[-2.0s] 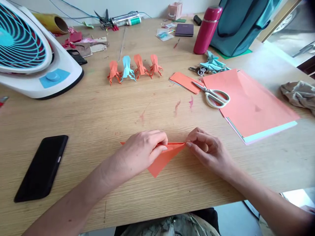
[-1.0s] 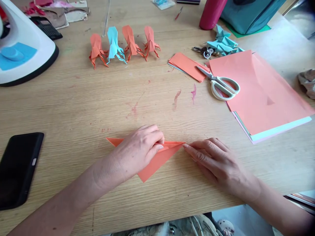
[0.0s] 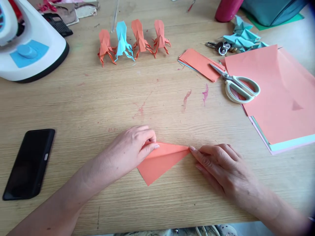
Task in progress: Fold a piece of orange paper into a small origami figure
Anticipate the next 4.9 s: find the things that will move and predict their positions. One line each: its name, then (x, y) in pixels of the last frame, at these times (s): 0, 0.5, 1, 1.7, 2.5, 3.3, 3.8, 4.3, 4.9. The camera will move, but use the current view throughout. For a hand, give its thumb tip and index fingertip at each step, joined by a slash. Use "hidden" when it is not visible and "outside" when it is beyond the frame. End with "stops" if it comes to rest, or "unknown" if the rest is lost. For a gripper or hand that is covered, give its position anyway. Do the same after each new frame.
orange paper folded into a triangle: (154, 159) (152, 160) (152, 160) (155, 160) (152, 152) stops
left hand: (155, 144)/(148, 150) (141, 143)/(139, 149) (141, 142)/(138, 147) (146, 151)/(158, 154) (171, 167)/(176, 148) (177, 168)/(179, 148) (176, 175)/(175, 149) stops
right hand: (203, 164)/(191, 149) (204, 166)/(192, 150) (204, 166)/(191, 150) (204, 166)/(191, 152) (202, 165)/(192, 154) (196, 170)/(182, 156) (194, 171)/(179, 156) stops

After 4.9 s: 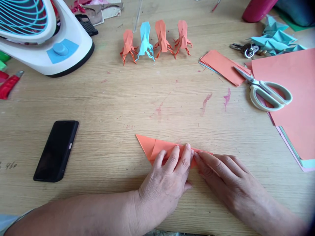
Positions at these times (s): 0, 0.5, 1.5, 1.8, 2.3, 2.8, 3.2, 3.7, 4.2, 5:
left hand: (191, 180)/(191, 153) (191, 181)/(190, 152) (187, 184)/(188, 153) (187, 185)/(187, 155) (184, 186)/(186, 155) (184, 185)/(186, 155) (184, 185)/(186, 155) (184, 185)/(184, 155) (182, 185)/(180, 154) (182, 185)/(175, 154)
right hand: (213, 176)/(195, 161) (205, 174)/(193, 160) (200, 170)/(190, 157) (203, 170)/(191, 158) (198, 171)/(188, 158) stops

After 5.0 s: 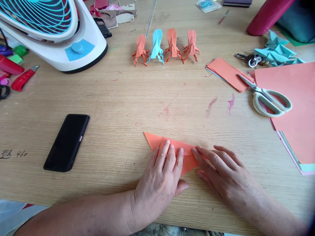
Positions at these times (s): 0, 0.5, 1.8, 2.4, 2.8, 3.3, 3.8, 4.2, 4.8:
left hand: (186, 183)/(180, 152) (186, 182)/(179, 150) (161, 148)/(164, 140) (162, 148)/(163, 145) (161, 149)/(162, 149) (162, 149)/(163, 153) (162, 151)/(168, 143) (172, 161)/(169, 144) (175, 171)/(178, 147)
right hand: (200, 168)/(194, 154) (200, 168)/(194, 155) (195, 164)/(186, 147) (193, 163)/(185, 146) (192, 162)/(186, 146) (192, 162)/(186, 146) (192, 161)/(185, 146) (190, 161)/(185, 146) (216, 168)/(198, 152)

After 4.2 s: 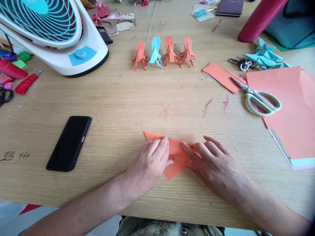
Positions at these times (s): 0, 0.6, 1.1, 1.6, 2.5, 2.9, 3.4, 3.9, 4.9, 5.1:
orange paper folded into a triangle: (174, 154) (174, 152) (174, 151) (173, 151) (174, 154) (173, 155) (172, 155) (171, 156) (168, 156) (168, 156)
left hand: (171, 159)/(168, 143) (174, 170)/(177, 146) (174, 176)/(182, 149) (174, 172)/(178, 150) (152, 157)/(168, 149) (154, 156)/(169, 149) (156, 151)/(171, 151) (155, 150)/(171, 150) (156, 150)/(170, 151) (158, 151)/(171, 150)
right hand: (189, 159)/(183, 145) (213, 164)/(195, 150) (206, 168)/(190, 154) (204, 169)/(186, 153) (198, 169)/(183, 155) (192, 170)/(182, 161) (191, 168)/(178, 158) (188, 168)/(174, 156) (179, 169)/(169, 160) (179, 169)/(167, 159)

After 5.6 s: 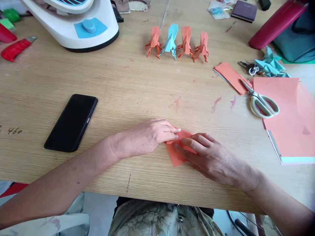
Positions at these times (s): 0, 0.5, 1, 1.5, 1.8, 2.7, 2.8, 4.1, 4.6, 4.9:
orange paper folded into a triangle: (177, 145) (177, 145) (176, 144) (175, 144) (176, 145) (177, 145) (178, 145) (184, 144) (184, 138) (190, 132)
left hand: (169, 138)/(181, 140) (169, 137)/(180, 140) (167, 138)/(180, 142) (167, 138)/(180, 141) (167, 138)/(180, 141) (164, 141)/(182, 137) (164, 141)/(182, 137) (180, 144)/(176, 130) (182, 137)/(175, 136) (185, 133)/(177, 134)
right hand: (188, 157)/(176, 149) (187, 157)/(173, 146) (184, 155)/(170, 147) (186, 155)/(172, 147) (186, 154)/(171, 148) (189, 155)/(174, 147) (190, 154)/(175, 147) unknown

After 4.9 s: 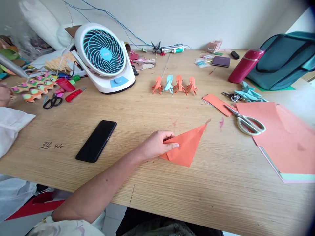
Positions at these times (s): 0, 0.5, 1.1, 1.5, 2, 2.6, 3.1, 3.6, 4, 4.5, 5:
orange paper folded into a triangle: (183, 146) (188, 151) (191, 148) (190, 146) (188, 137) (173, 129) (174, 130) (187, 140) (187, 135) (181, 131) (179, 131)
left hand: (179, 146)/(174, 148) (185, 157)/(181, 159) (183, 156)/(174, 159) (181, 153)/(174, 156) (182, 138)/(180, 136) (167, 124)/(163, 129) (169, 129)/(169, 130) (174, 142)/(183, 146) (166, 128)/(166, 112) (180, 137)/(177, 136) (181, 139)/(176, 138)

